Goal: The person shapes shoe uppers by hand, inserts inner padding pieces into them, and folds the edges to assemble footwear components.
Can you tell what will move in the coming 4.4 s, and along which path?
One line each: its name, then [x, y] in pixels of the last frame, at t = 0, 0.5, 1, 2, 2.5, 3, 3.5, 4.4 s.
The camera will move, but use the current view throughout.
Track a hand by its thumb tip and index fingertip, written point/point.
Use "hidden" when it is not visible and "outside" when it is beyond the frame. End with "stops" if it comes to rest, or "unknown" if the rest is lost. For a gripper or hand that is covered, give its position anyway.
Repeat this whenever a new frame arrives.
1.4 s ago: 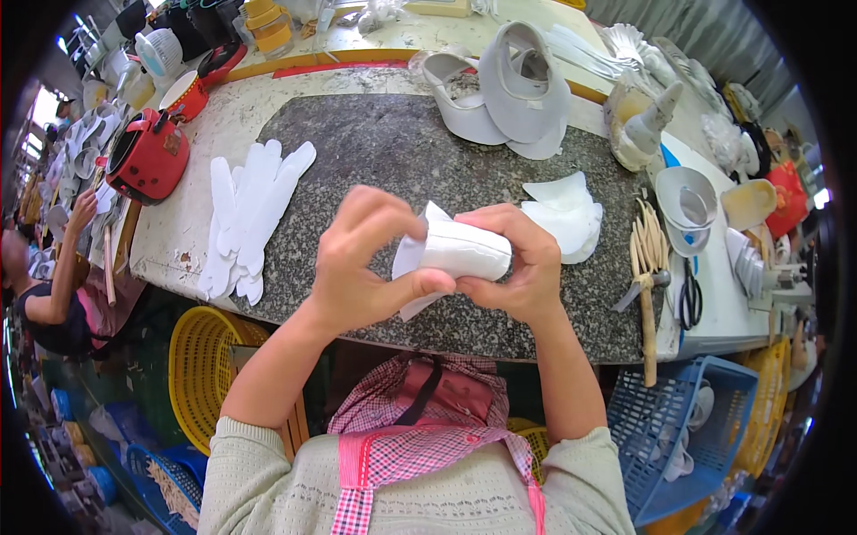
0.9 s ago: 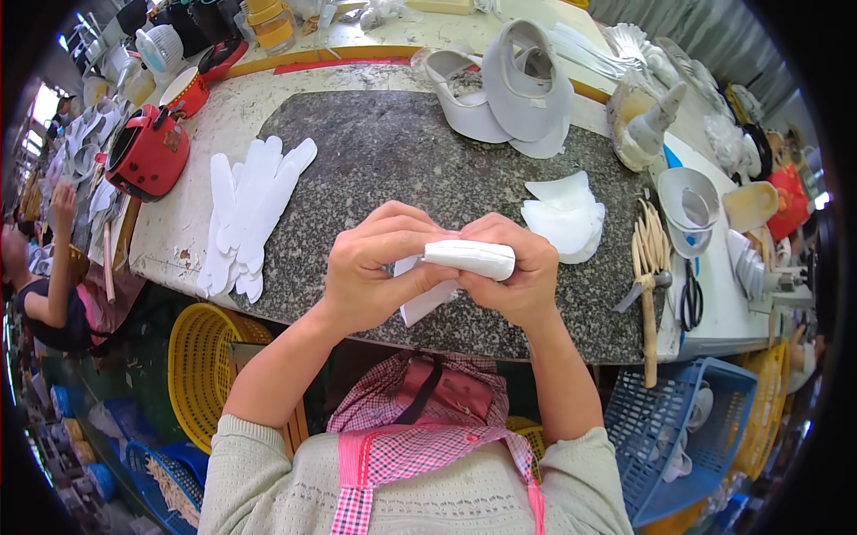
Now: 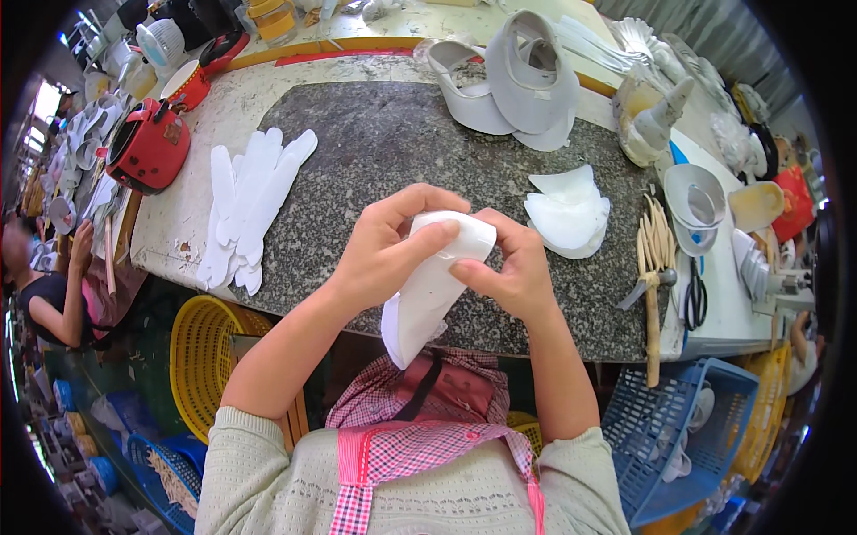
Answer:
white shoe upper: [431, 278] [437, 237] [455, 241] [470, 199] [461, 192] [434, 204] [448, 233] [539, 74]
left hand: [452, 228]/[457, 216] [428, 240]/[440, 229] [457, 269]/[461, 215] [456, 264]/[456, 217] [431, 282]/[450, 235] [452, 268]/[451, 195] [450, 259]/[439, 237] [509, 46]/[502, 19]
right hand: [450, 269]/[456, 236] [523, 233]/[515, 203] [495, 207]/[480, 196] [459, 283]/[466, 233] [503, 241]/[480, 217] [492, 194]/[460, 183] [504, 256]/[525, 234] [662, 161]/[668, 164]

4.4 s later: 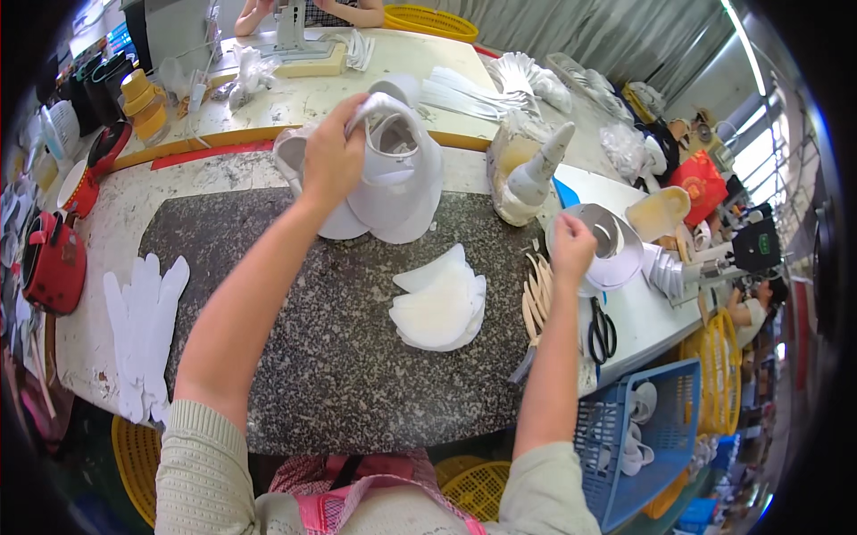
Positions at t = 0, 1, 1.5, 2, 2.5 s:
white shoe upper: [392, 160] [297, 151] [371, 167] [329, 192] [329, 192]
white shoe upper: [592, 243] [231, 215] [203, 425] [255, 385] [267, 357]
left hand: [359, 133]/[352, 100] [226, 239]/[231, 184] [151, 345]/[119, 324] [241, 338]/[236, 325] [267, 428]/[275, 411]
right hand: [545, 211]/[553, 211] [313, 172]/[333, 143] [381, 162]/[398, 151] [329, 406]/[305, 351] [321, 389]/[316, 385]

